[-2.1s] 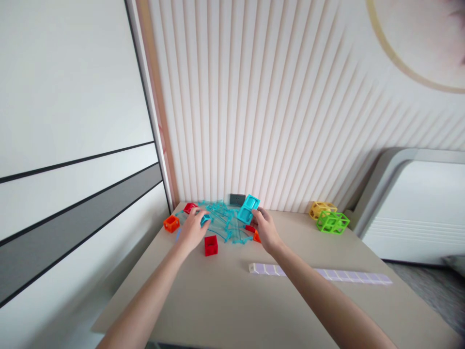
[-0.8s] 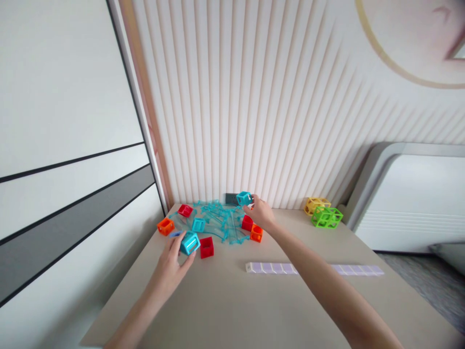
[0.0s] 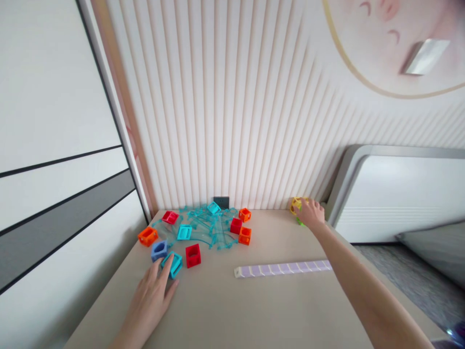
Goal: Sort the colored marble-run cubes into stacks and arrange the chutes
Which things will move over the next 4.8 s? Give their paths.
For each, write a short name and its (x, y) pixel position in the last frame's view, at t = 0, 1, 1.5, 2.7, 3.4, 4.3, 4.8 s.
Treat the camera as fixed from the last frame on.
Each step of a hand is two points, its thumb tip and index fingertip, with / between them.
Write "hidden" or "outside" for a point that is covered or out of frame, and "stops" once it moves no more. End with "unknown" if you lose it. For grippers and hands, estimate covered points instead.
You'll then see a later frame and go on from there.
green cube: hidden (218, 222) (224, 234) (203, 218) (199, 209) (201, 205) (201, 205)
green cube: hidden (218, 236) (226, 254) (205, 237) hidden hidden (191, 235)
green cube: hidden (232, 219) (239, 235) (245, 217) (230, 210) (233, 213) (233, 213)
green cube: hidden (233, 233) (237, 255) (246, 235) (234, 217) (230, 237) (230, 237)
left hand: (173, 277)/(173, 257) (222, 231)/(213, 217) (223, 238)/(218, 225) (200, 218)/(195, 207) (200, 201)/(196, 197) (203, 220)/(206, 208) (207, 217)/(202, 211)
right hand: (294, 206)/(297, 200) (235, 237)/(237, 230) (240, 241)/(239, 235) (249, 214)/(245, 216) (230, 202)/(230, 203) (263, 203)/(259, 200) (295, 207)/(299, 202)

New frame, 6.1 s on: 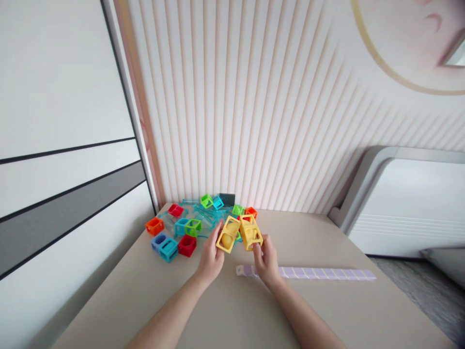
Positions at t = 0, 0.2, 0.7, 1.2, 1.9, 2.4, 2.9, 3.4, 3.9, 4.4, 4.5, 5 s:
yellow cube: (232, 226) (232, 226) (228, 224) (229, 225) (233, 228) (234, 230) (234, 234) (232, 232) (222, 220) (225, 223) (224, 223) (214, 218)
yellow cube: (226, 241) (226, 242) (224, 238) (227, 241) (233, 246) (233, 249) (234, 253) (233, 265) (232, 261) (233, 262) (232, 262) (225, 249)
yellow cube: (248, 224) (248, 224) (243, 224) (244, 225) (247, 229) (248, 231) (249, 234) (247, 234) (253, 226) (256, 225) (257, 224) (268, 223)
yellow cube: (253, 238) (252, 238) (243, 240) (243, 241) (250, 246) (250, 250) (252, 257) (251, 270) (251, 265) (251, 262) (250, 263) (249, 252)
left hand: (224, 241)/(225, 222) (221, 242)/(225, 227) (221, 241)/(224, 225) (229, 243)/(228, 222) (225, 243)/(234, 228) (229, 248)/(235, 230) (235, 256)/(236, 232) (234, 266)/(233, 225) (233, 261)/(220, 215) (236, 261)/(222, 216) (236, 261)/(221, 216) (226, 245)/(212, 213)
right hand: (256, 242)/(252, 239) (255, 241)/(255, 234) (244, 250)/(247, 228) (248, 252)/(248, 228) (252, 241)/(246, 225) (257, 252)/(245, 228) (252, 263)/(241, 236) (256, 276)/(245, 229) (258, 269)/(253, 220) (252, 260)/(259, 219) (251, 261)/(261, 219) (250, 248)/(272, 218)

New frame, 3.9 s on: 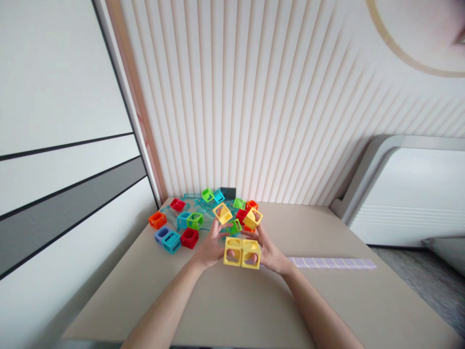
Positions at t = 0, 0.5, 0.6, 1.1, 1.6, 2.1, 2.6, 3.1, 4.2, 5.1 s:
yellow cube: (222, 213) (225, 216) (224, 215) (214, 211) (196, 185) (195, 191) (199, 196) hidden (198, 195) (194, 198)
yellow cube: (233, 252) (234, 253) (233, 253) (226, 241) (207, 208) (196, 206) (197, 206) hidden (196, 207) (196, 207)
yellow cube: (253, 218) (256, 217) (257, 216) (268, 215) (256, 197) (229, 194) (230, 195) stops
yellow cube: (251, 255) (251, 253) (250, 253) (250, 243) (242, 223) (229, 211) (232, 207) (234, 204) stops
lilac twist snake puzzle: (307, 263) (307, 263) (307, 263) (307, 263) (307, 263) (307, 263) (307, 263) (307, 263) (307, 263) (291, 217)
left hand: (233, 252)/(221, 208) (237, 251)/(222, 209) (237, 251)/(222, 209) (227, 236)/(213, 206) (208, 204)/(197, 181) (202, 207)/(199, 192) (202, 200)/(201, 196) unknown
right hand: (258, 259)/(254, 213) (252, 251)/(259, 212) (251, 251)/(261, 211) (250, 239)/(272, 210) (240, 222)/(251, 194) (227, 209)/(230, 200) unknown

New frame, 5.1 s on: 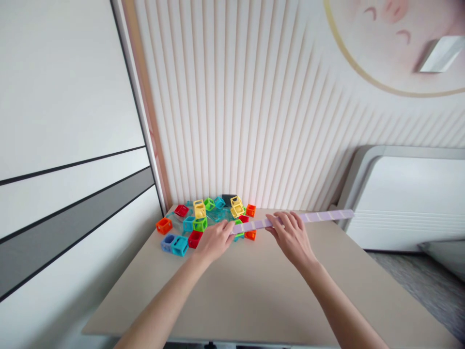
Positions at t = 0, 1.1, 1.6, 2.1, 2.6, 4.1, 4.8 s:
lilac twist snake puzzle: (287, 220) (262, 234) (262, 235) (260, 233) (256, 228) (250, 248) (249, 239)
left hand: (232, 233)/(235, 227) (231, 240)/(229, 238) (233, 243)/(227, 243) (233, 242)/(232, 231) (231, 236)/(231, 225) (223, 232)/(226, 226) (222, 233)/(223, 227)
right hand: (269, 225)/(268, 216) (270, 232)/(269, 227) (270, 233)/(271, 229) (268, 229)/(271, 231) (264, 229)/(266, 220) (253, 250)/(260, 257) (251, 240)/(254, 239)

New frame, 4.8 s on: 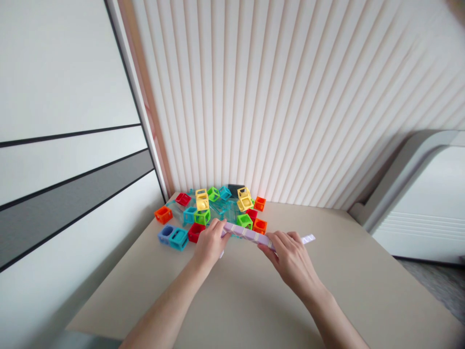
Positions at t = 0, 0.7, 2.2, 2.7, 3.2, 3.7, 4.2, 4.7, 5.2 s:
lilac twist snake puzzle: (258, 238) (253, 253) (250, 209) (251, 209) (255, 209) (250, 200) (251, 203) (259, 209) (256, 214)
left hand: (226, 229)/(227, 222) (232, 234)/(236, 228) (245, 240)/(251, 250) (239, 241)/(252, 252) (252, 266)/(256, 262) (219, 239)/(238, 239) (233, 224)/(232, 234) (228, 219)/(233, 236) (227, 219)/(233, 235)
right hand: (261, 244)/(265, 241) (259, 264)/(257, 252) (270, 233)/(269, 215) (280, 228)/(281, 211) (283, 226)/(283, 212) (274, 231)/(264, 222) (266, 231)/(264, 235) (288, 228)/(275, 221) (272, 231)/(268, 225)

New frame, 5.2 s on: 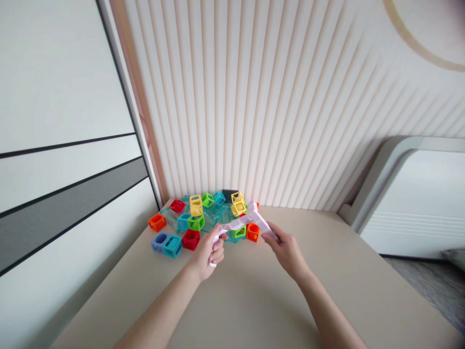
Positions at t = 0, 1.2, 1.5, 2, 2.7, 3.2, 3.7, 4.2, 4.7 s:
lilac twist snake puzzle: (248, 217) (249, 206) (248, 217) (259, 234) (264, 227) (261, 233) (264, 239) (256, 220) (270, 231)
left hand: (220, 223)/(226, 239) (220, 223)/(224, 236) (220, 223)/(224, 237) (232, 247)/(229, 245) (235, 250)/(235, 253) (218, 242)/(229, 238) (236, 251)/(236, 249) (234, 236)/(233, 240) (242, 253)/(242, 247)
right hand: (263, 233)/(260, 228) (280, 223)/(263, 226) (267, 234)/(262, 241) (257, 250)/(253, 253) (279, 231)/(272, 223) (261, 241)/(258, 227) (268, 240)/(259, 230) (265, 236)/(258, 223) unknown

